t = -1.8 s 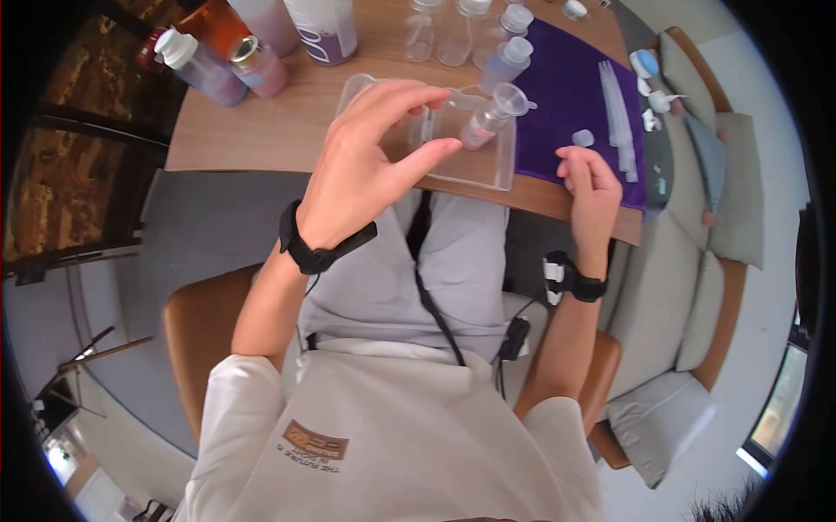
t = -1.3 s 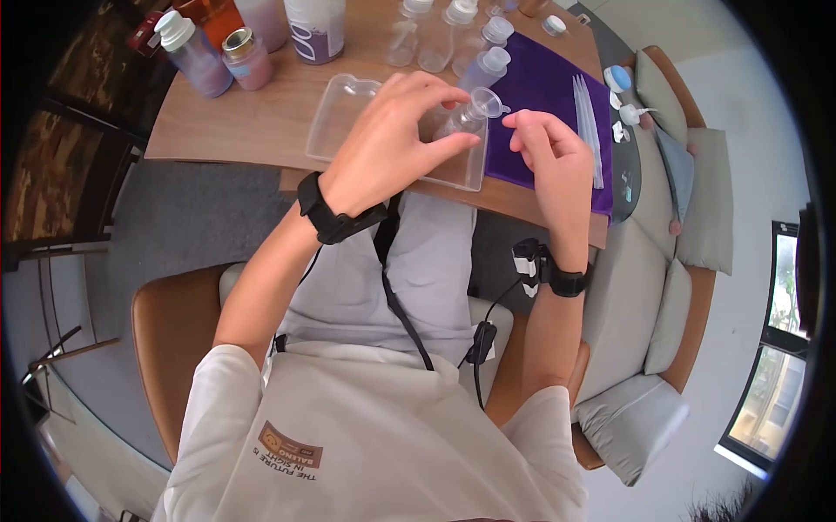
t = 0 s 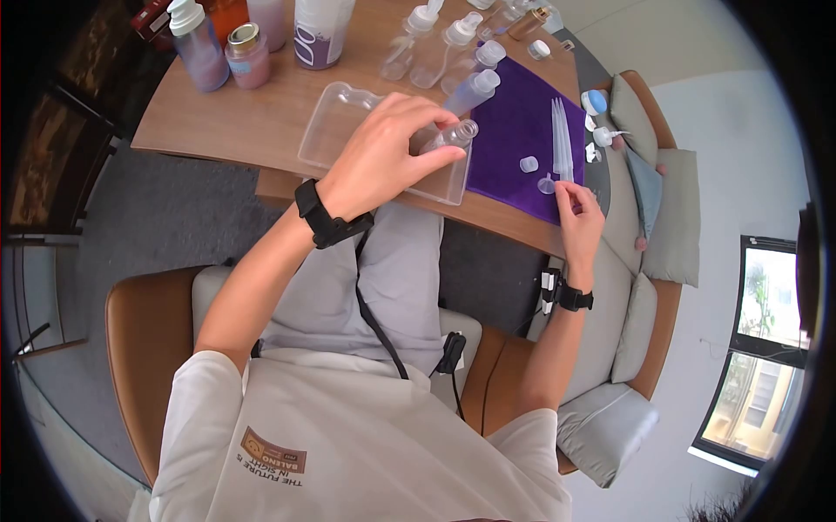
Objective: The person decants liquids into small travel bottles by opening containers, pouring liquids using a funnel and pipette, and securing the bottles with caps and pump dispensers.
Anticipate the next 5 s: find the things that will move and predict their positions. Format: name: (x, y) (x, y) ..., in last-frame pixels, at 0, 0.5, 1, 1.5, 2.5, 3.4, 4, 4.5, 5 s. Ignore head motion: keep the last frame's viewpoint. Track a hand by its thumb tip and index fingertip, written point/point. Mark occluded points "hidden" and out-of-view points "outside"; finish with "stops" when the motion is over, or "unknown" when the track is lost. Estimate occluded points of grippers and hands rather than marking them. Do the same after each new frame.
small clear bottle with pink label: (452, 136) (451, 137) (450, 138) (448, 138) (443, 138) (441, 140) (447, 136) (444, 82) (438, 88)
small translucent bottle cap: (528, 164) (528, 165) (503, 132) (467, 127) (463, 128) (464, 128) (470, 125) (467, 56) (455, 64)
left hand: (454, 155)/(446, 122) (455, 156)/(447, 123) (453, 157)/(446, 122) (454, 157)/(444, 125) (452, 158)/(444, 122) (454, 156)/(445, 125) (444, 147)/(438, 104) (309, 104)/(316, 86) (314, 108)/(320, 97)
right hand: (559, 188)/(561, 184) (534, 172)/(541, 156) (507, 148)/(510, 121) (475, 137)/(469, 110) (463, 131)/(483, 121) (466, 136)/(478, 119) (472, 133)/(476, 111) (482, 66)/(497, 65) (474, 70)/(488, 78)

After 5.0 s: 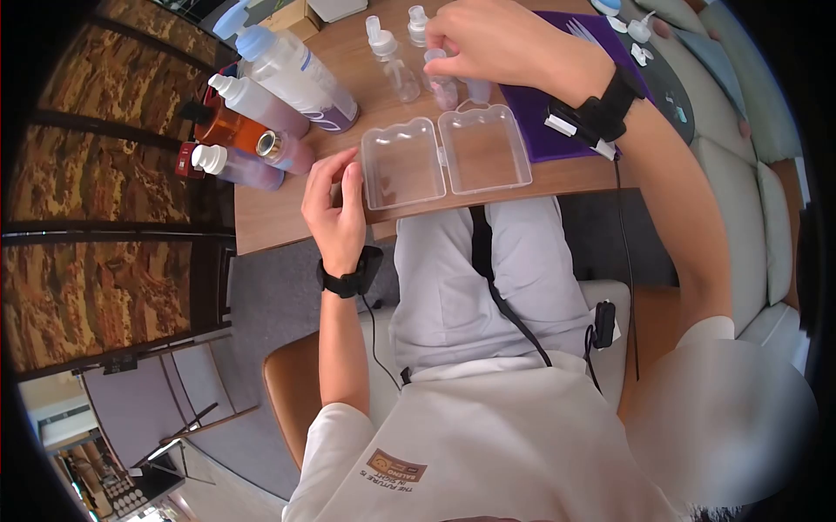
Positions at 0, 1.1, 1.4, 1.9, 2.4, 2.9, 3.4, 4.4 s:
right hand: (445, 58)/(467, 53) (523, 148)/(524, 127) (522, 154)/(519, 135) (522, 155)/(520, 142) unknown

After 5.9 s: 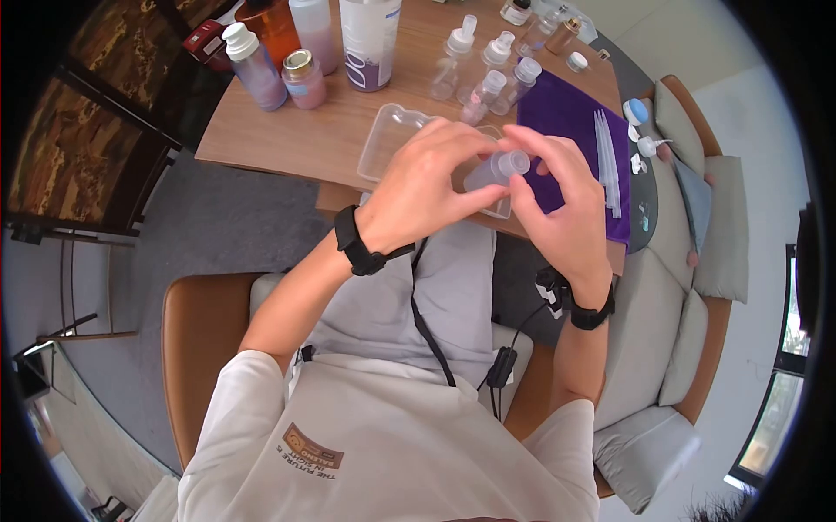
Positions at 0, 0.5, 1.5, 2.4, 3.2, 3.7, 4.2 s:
small clear funnel: (593, 194) (593, 194) (593, 194) (593, 194) (530, 162) (519, 153) (512, 143)
small frosted flip cap: (516, 163) (518, 158) (537, 165) stops
left hand: (489, 190)/(494, 152) (491, 185)/(493, 149) (493, 177)/(491, 138) (362, 112)/(362, 96) (362, 118)/(363, 105) stops
right hand: (502, 180)/(519, 128) (502, 167)/(528, 110) (534, 170)/(539, 150) (607, 207)/(610, 202) (548, 169)/(540, 171) (538, 153)/(530, 159) (555, 186)/(545, 203)

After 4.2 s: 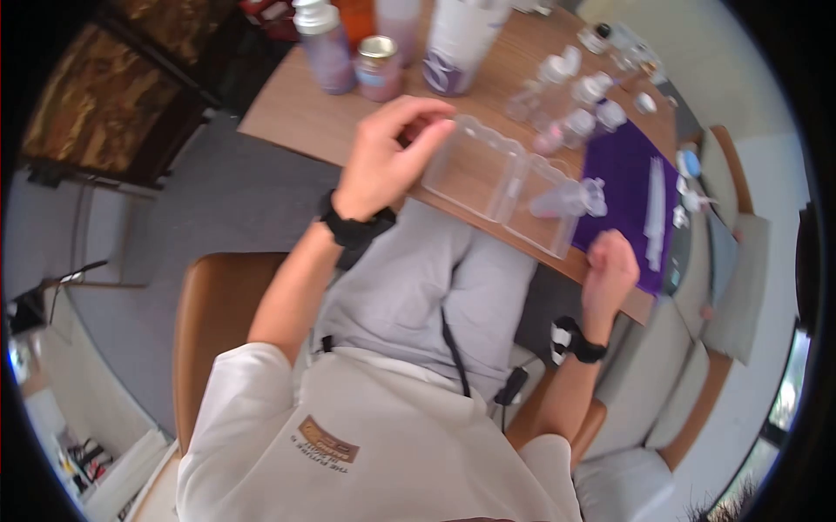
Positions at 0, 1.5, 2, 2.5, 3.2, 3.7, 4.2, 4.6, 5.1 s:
blue-purple translucent bottle: (329, 60) (478, 262) (511, 291) (515, 289) (518, 288) (520, 289) (525, 292) (519, 283) (515, 269)
white pump dispenser with dip tube: (313, 14) (489, 250) (566, 299) (571, 294) (568, 293) (566, 297) (568, 305) (635, 314) (676, 316)
left hand: (446, 130)/(446, 115) (482, 287)/(487, 238) (515, 312)/(537, 270) (518, 313)/(537, 267) (520, 310)/(537, 268) (520, 310)/(536, 270) (521, 311)/(534, 272) (515, 304)/(527, 264) (510, 294)/(521, 246)
right hand: (611, 234)/(597, 248) (547, 308)/(576, 275) (529, 310)/(572, 285) (544, 311)/(603, 237) (547, 306)/(596, 229) (548, 313)/(571, 259) (562, 320)/(568, 286) (621, 329)/(633, 289) (657, 333)/(677, 292)

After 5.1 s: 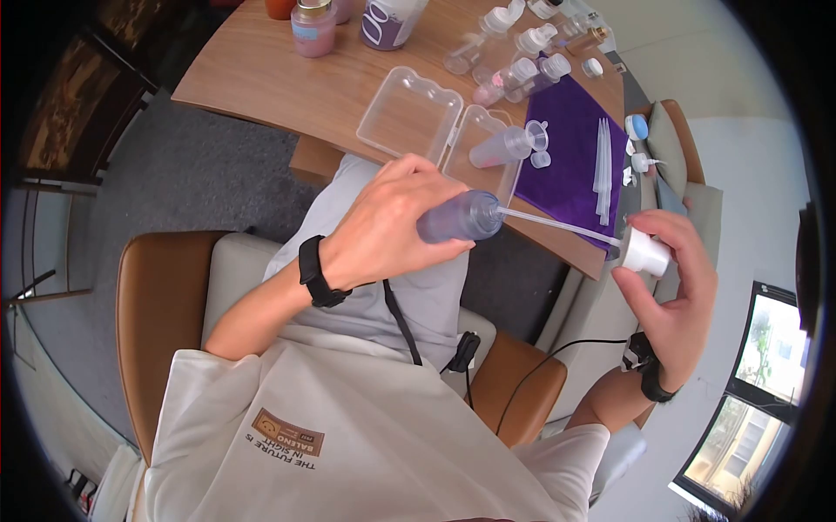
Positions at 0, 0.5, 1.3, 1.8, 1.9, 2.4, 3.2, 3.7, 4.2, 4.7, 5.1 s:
blue-purple translucent bottle: (458, 218) (455, 218) (413, 126) (456, 109) (460, 105) (474, 102) (483, 101) (487, 94) (496, 89) (500, 85) (501, 81)
white pump dispenser with dip tube: (643, 252) (635, 208) hidden hidden hidden hidden hidden hidden hidden hidden hidden
left hand: (455, 245)/(464, 191) (453, 243)/(463, 189) (420, 174)/(418, 121) (450, 149)/(460, 97) (454, 145)/(462, 91) (465, 136)/(472, 92) (477, 129)/(491, 80) (470, 113)/(511, 72) (467, 102)/(525, 74) (467, 97)/(529, 73) (464, 90)/(531, 71)
right hand: (623, 273)/(641, 227) (633, 211)/(638, 196) (585, 170)/(582, 167) (556, 128)/(548, 140) (557, 129)/(549, 139) (555, 124)/(544, 136) (559, 131)/(549, 153) stops

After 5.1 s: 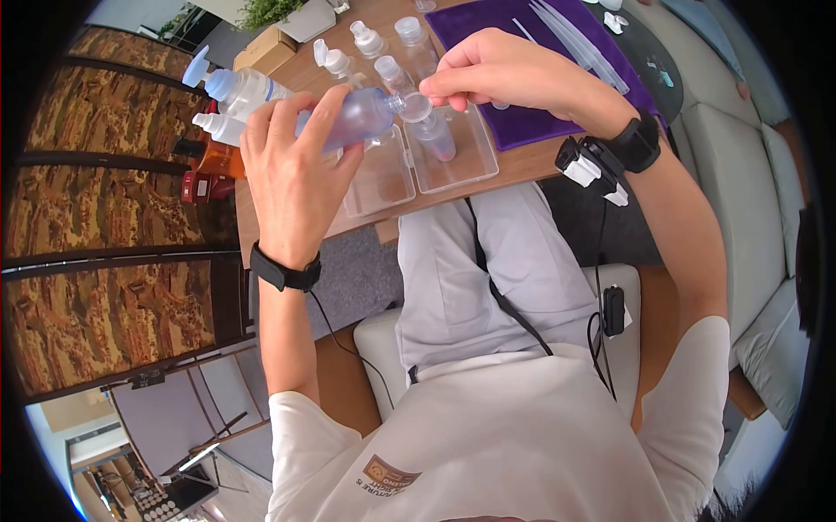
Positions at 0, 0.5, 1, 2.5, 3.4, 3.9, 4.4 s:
blue-purple translucent bottle: (350, 117) (348, 117) (350, 115) (352, 110) (324, 148) (341, 159) (347, 158)
left hand: (347, 145)/(347, 93) (341, 144)/(347, 91) (343, 142)/(352, 90) (346, 137)/(352, 85) (343, 163)/(326, 134) (360, 176)/(345, 149) (369, 184)/(345, 146)
right hand: (422, 91)/(445, 109) (420, 92)/(444, 110) (420, 91)/(445, 110) (423, 93)/(443, 110) (477, 81)/(492, 108) (525, 117)/(530, 139) (518, 126)/(522, 142)

